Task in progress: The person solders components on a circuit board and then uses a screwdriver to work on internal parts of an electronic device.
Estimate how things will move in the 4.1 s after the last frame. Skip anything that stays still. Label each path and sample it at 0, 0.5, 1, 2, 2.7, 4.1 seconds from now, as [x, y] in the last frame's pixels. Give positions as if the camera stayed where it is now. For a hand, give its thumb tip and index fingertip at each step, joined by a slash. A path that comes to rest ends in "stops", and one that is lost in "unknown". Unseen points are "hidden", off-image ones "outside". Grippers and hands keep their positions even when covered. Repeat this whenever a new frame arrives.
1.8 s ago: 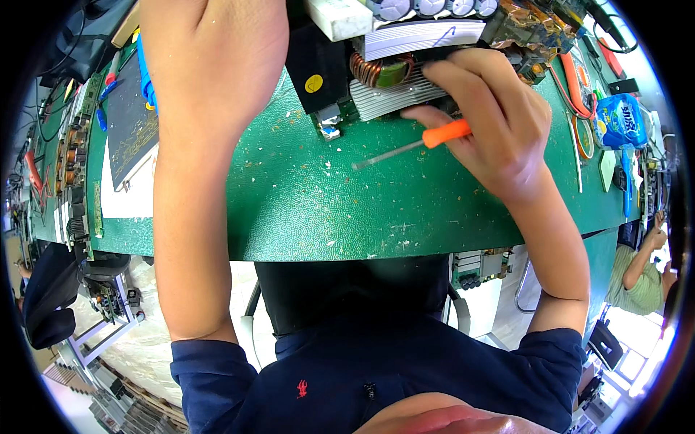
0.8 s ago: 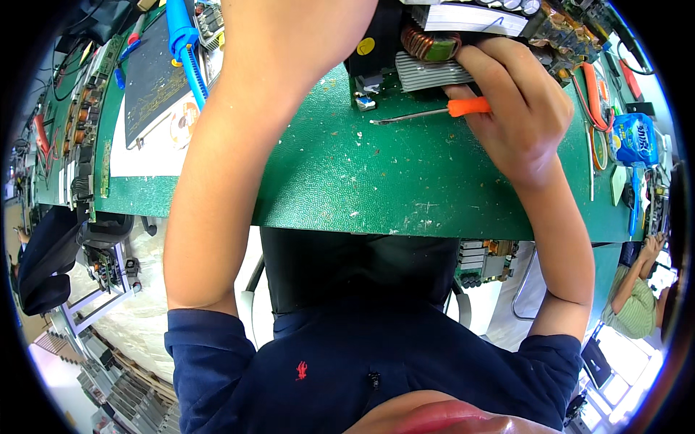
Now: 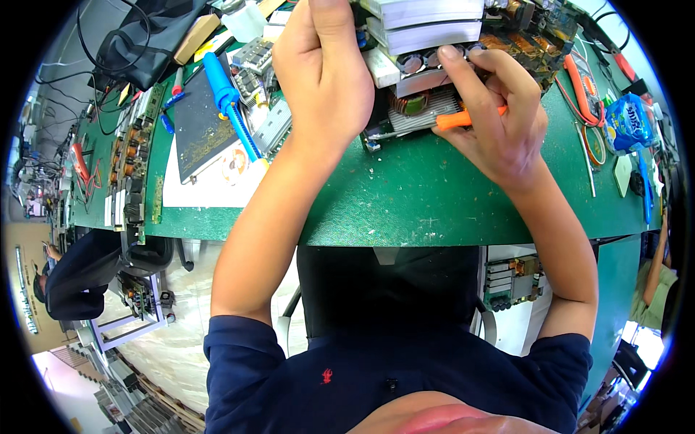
orange double-ended screwdriver: [465, 118] [464, 131] [464, 138] [465, 149] [562, 84] [580, 135]
large green circuit board: [472, 43] [478, 44] [472, 48] [467, 48] [440, 63] [450, 137]
finned aluminium heatsink: [418, 115] [431, 118] [429, 122] [422, 118] [406, 108] [397, 145]
left hand: outside/[365, 3] outside/[359, 31] outside/[348, 28] outside/[340, 25] outside/[331, 32] [354, 73]/[342, 81]
right hand: [450, 104]/[439, 56] [455, 85]/[444, 45] [431, 114]/[436, 40] [441, 122]/[438, 67] [564, 44]/[552, 51] [565, 116]/[562, 127]

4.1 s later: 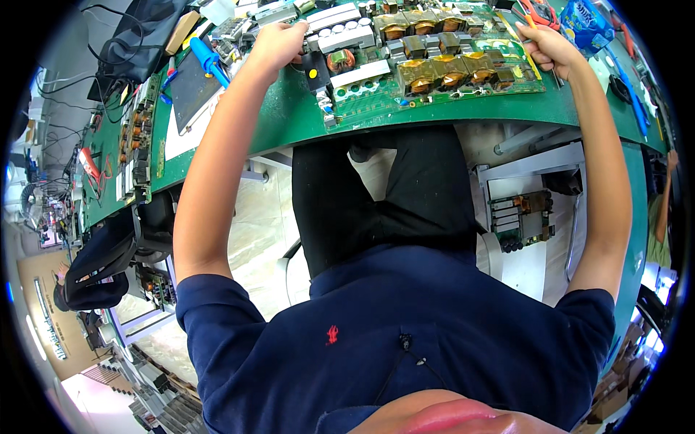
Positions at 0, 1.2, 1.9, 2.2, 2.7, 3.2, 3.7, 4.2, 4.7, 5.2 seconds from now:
orange double-ended screwdriver: [540, 41] [445, 141] [392, 120] [386, 114] [383, 113] [390, 115] [369, 104] [398, 127] [402, 122] [391, 117]
large green circuit board: [407, 60] [405, 79] [391, 54] stops
left hand: [307, 22]/[303, 33] [342, 76]/[332, 52] [304, 102]/[299, 78] [321, 104]/[315, 86] [400, 167]/[387, 174] [420, 202]/[418, 197] [411, 176]/[408, 160] [412, 178]/[410, 158] [421, 152]/[419, 150] [409, 146]/[412, 143]
right hand: [518, 26]/[520, 37] [449, 147]/[444, 114] [400, 129]/[377, 99] [386, 123]/[372, 90] [379, 119]/[389, 106] [384, 123]/[388, 108] [344, 205]/[354, 140] [366, 172]/[365, 121] [398, 72]/[375, 49] [403, 143]/[390, 123]

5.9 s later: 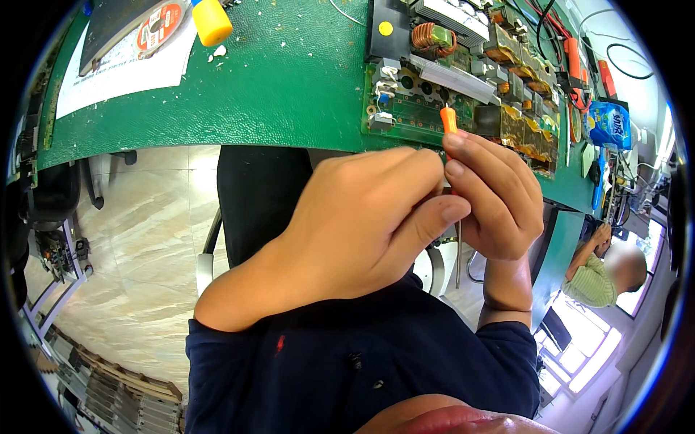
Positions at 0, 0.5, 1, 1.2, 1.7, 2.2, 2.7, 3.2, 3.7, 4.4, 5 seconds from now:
orange double-ended screwdriver: [450, 128] [452, 141] [455, 131] [447, 126] [453, 118] [459, 116] [454, 125] [460, 113] [463, 110] [468, 104] [495, 127]
left hand: [453, 204]/[423, 193] [399, 173]/[419, 141] [400, 170]/[419, 138] [400, 172]/[411, 141] [398, 167]/[418, 138] [399, 175]/[421, 140] stops
right hand: [437, 179]/[451, 160] [435, 186]/[462, 155] [431, 201]/[449, 145] [414, 195]/[428, 143] [437, 166]/[449, 136] [449, 152]/[461, 131] [440, 167]/[446, 136] [453, 150]/[465, 127] [464, 135]/[474, 119] [493, 113]/[487, 115] [499, 106]/[494, 109]

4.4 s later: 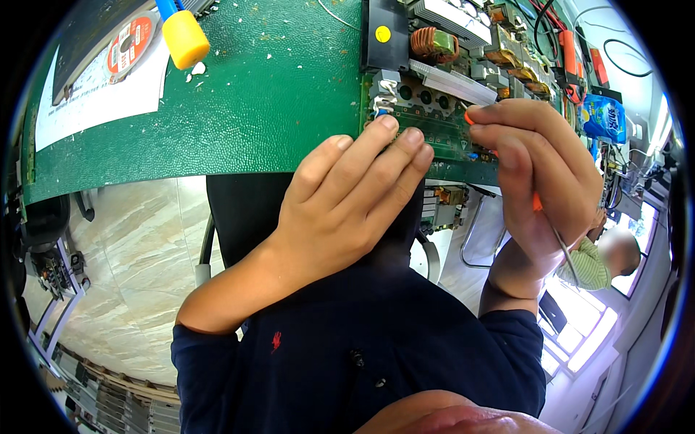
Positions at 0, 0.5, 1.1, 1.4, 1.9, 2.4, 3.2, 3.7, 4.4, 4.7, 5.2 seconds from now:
orange double-ended screwdriver: [472, 120] [500, 147] [506, 142] [507, 137] [573, 167] [598, 169] [503, 116] [604, 214] [489, 164] [465, 165] [481, 157]
right hand: [500, 135]/[490, 130] [507, 128]/[498, 125] [517, 116]/[503, 118] [517, 112]/[503, 115] [659, 190]/[580, 156] [563, 117]/[558, 99] [460, 84]/[485, 79] [625, 331]/[630, 146] [532, 235]/[499, 136] [473, 221]/[466, 133] [500, 175]/[483, 128]

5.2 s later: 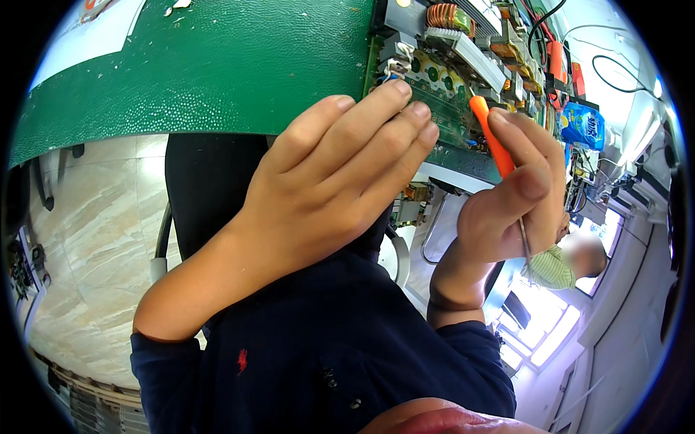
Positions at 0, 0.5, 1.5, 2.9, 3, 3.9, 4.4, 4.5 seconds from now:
orange double-ended screwdriver: [494, 140] [524, 121] [489, 154] [624, 218] [586, 142] [541, 97] [542, 111] [534, 113]
left hand: [387, 157]/[422, 127] [383, 163]/[421, 128] [377, 162]/[423, 127] [375, 165]/[423, 126] [373, 162]/[422, 125] [381, 159]/[424, 126] [387, 155]/[426, 127] [385, 154]/[421, 126]
right hand: [520, 158]/[494, 112] [584, 110]/[530, 91] [497, 201]/[487, 148] [627, 182]/[600, 113] [546, 88]/[547, 59] [481, 81]/[492, 50] [490, 86]/[499, 56] [486, 87]/[493, 59]

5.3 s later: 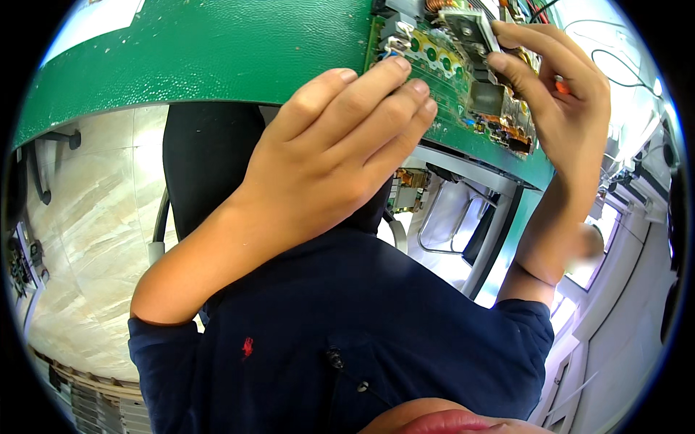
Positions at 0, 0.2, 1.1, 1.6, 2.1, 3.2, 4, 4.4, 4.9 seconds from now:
orange double-ended screwdriver: [561, 87] [627, 181] [507, 153] [507, 155] [524, 140] [474, 136] [503, 156] [504, 152] [590, 187]
finned aluminium heatsink: [471, 33] [493, 47] stops
right hand: [500, 58]/[500, 23] [659, 241]/[649, 136] [545, 251]/[512, 143] [541, 237]/[507, 142] [586, 188]/[526, 118] [482, 148]/[470, 106] [533, 177]/[507, 133] [530, 167]/[509, 129] [604, 264]/[593, 157]

